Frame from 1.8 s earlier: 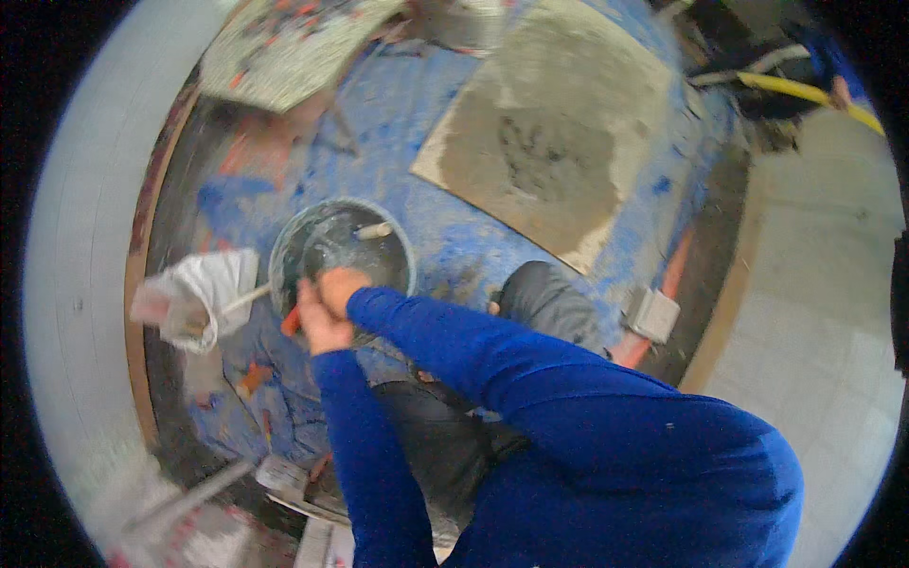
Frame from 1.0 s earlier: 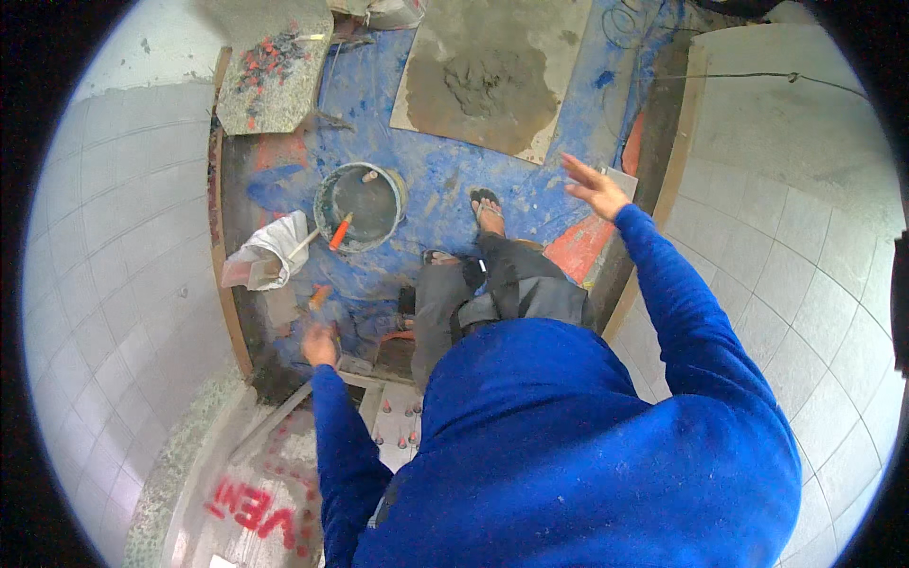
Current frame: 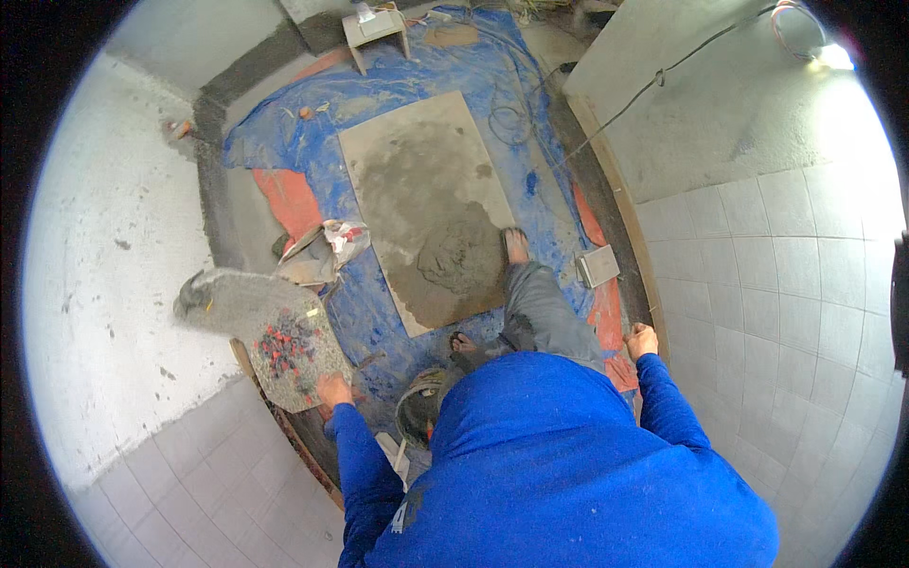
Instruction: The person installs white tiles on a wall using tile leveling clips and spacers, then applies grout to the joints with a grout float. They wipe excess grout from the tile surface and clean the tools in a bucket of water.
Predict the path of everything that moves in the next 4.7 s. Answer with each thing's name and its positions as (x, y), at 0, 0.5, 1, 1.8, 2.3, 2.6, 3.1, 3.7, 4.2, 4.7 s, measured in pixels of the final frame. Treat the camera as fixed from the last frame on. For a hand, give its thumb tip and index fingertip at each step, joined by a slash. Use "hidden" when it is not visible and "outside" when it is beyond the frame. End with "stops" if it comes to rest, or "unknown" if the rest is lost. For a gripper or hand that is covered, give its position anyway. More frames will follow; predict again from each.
green angle grinder: hidden (582, 65) (582, 65) (582, 65) (582, 65) (582, 65) (582, 65) (588, 85) (530, 40) (462, 27)
left hand: (336, 371)/(333, 378) (352, 297)/(353, 310) (349, 178)/(351, 187) (336, 31)/(334, 39) (334, 33)/(329, 34) outside outside (455, 32)/(441, 25) (456, 29)/(443, 25) (446, 29)/(430, 27)
right hand: (626, 335)/(630, 334) (602, 165)/(605, 149) (585, 114)/(587, 112) (519, 103)/(523, 106) (550, 40)/(554, 45) (565, 37)/(564, 44) (534, 51)/(535, 59) (568, 92)/(577, 100) (527, 62)/(536, 62) (465, 50)/(471, 45)

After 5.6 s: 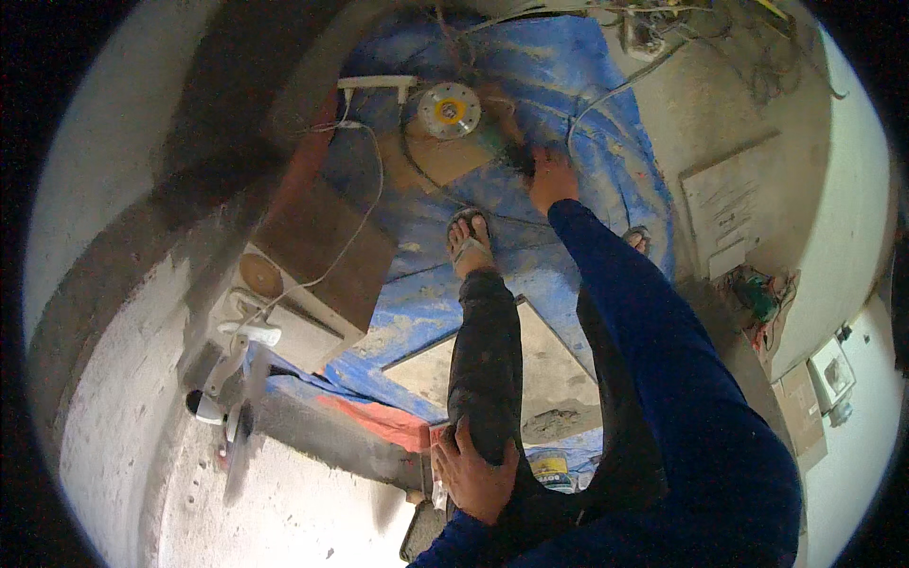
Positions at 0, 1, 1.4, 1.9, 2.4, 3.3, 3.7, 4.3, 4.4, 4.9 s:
white power strip: (376, 82) (383, 102) (366, 120) (348, 105) (360, 91) stops
black power cord with white plug: (405, 138) (393, 145) (383, 144) (388, 156) (395, 138) stops
small stool made of beige tiles: (305, 284) (305, 284) (305, 284) (305, 284) (305, 284) (305, 284) (305, 284) (311, 289) (314, 285) (307, 305)
white security camera: (230, 369) (230, 369) (230, 369) (230, 369) (230, 369) (230, 369) (230, 369) (247, 344) (251, 336) (232, 355)
round brown disc: (260, 274) (260, 274) (260, 274) (260, 274) (260, 274) (260, 274) (260, 274) (266, 268) (273, 258) (258, 274)
left hand: (511, 443)/(464, 419) (397, 77)/(393, 65) (394, 90)/(396, 87) (374, 87)/(369, 83) (418, 271)/(424, 271) (391, 417)/(403, 401) (310, 525)/(320, 514) (238, 277)/(239, 254) (251, 264)/(255, 242) (242, 299)/(238, 273)
right hand: (528, 175)/(539, 147) (386, 159)/(394, 151) (381, 162)/(388, 155) (386, 174)/(394, 172) (484, 262)/(490, 247) (385, 333)/(394, 322) (494, 320)/(497, 310) (363, 324)/(365, 311) (367, 318)/(366, 305) (363, 331)/(360, 320)

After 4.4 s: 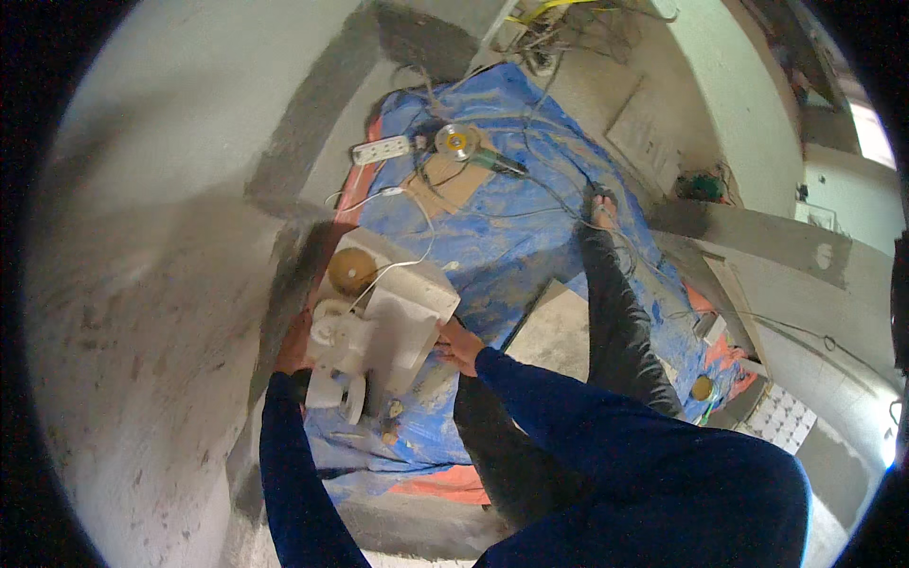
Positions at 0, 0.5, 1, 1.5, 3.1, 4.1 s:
white power strip: (381, 149) (381, 149) (381, 149) (381, 149) (381, 149) (402, 186)
small stool made of beige tiles: (381, 315) (390, 318) (554, 217) (672, 124) (705, 124) (706, 126)
white security camera: (337, 358) (328, 358) (552, 238) (710, 124) (745, 112) hidden
round brown disc: (352, 271) (351, 266) (530, 153) (675, 75) (713, 87) hidden
left hand: (310, 320)/(305, 306) (309, 349)/(298, 329) (455, 274)/(433, 259) (630, 144)/(612, 134) (708, 129)/(694, 116) (400, 227)/(388, 224)
right hand: (440, 323)/(432, 323) (446, 321)/(437, 319) (593, 209)/(582, 205) (700, 124)/(689, 125) (732, 153)/(733, 143) (656, 173)/(657, 167)

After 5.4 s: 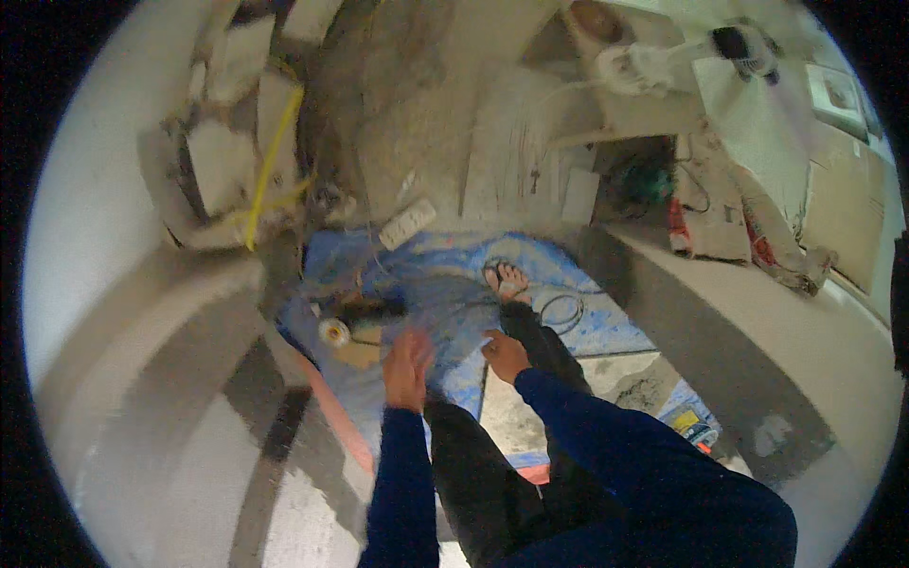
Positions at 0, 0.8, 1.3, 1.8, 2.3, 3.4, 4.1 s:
small stool made of beige tiles: (628, 78) (628, 78) (628, 78) (622, 79) (661, 36) (668, 30) (668, 30)
white security camera: (682, 60) (682, 60) (682, 60) (662, 105) (714, 81) (689, 55) (682, 57)
round brown disc: (598, 23) (598, 23) (598, 23) (591, 38) (645, 3) stops
left hand: (404, 335)/(412, 329) (408, 267)/(363, 183) (256, 154)/(277, 98) (258, 73)/(304, 24) (244, 32)/outside (245, 69)/(276, 51) outside/(200, 5)
right hand: (481, 347)/(482, 333) (561, 124)/(547, 134) (562, 135)/(540, 124) (571, 149)/(557, 141) (645, 107)/(627, 98) (697, 85)/(675, 91) (710, 46)/(723, 91)

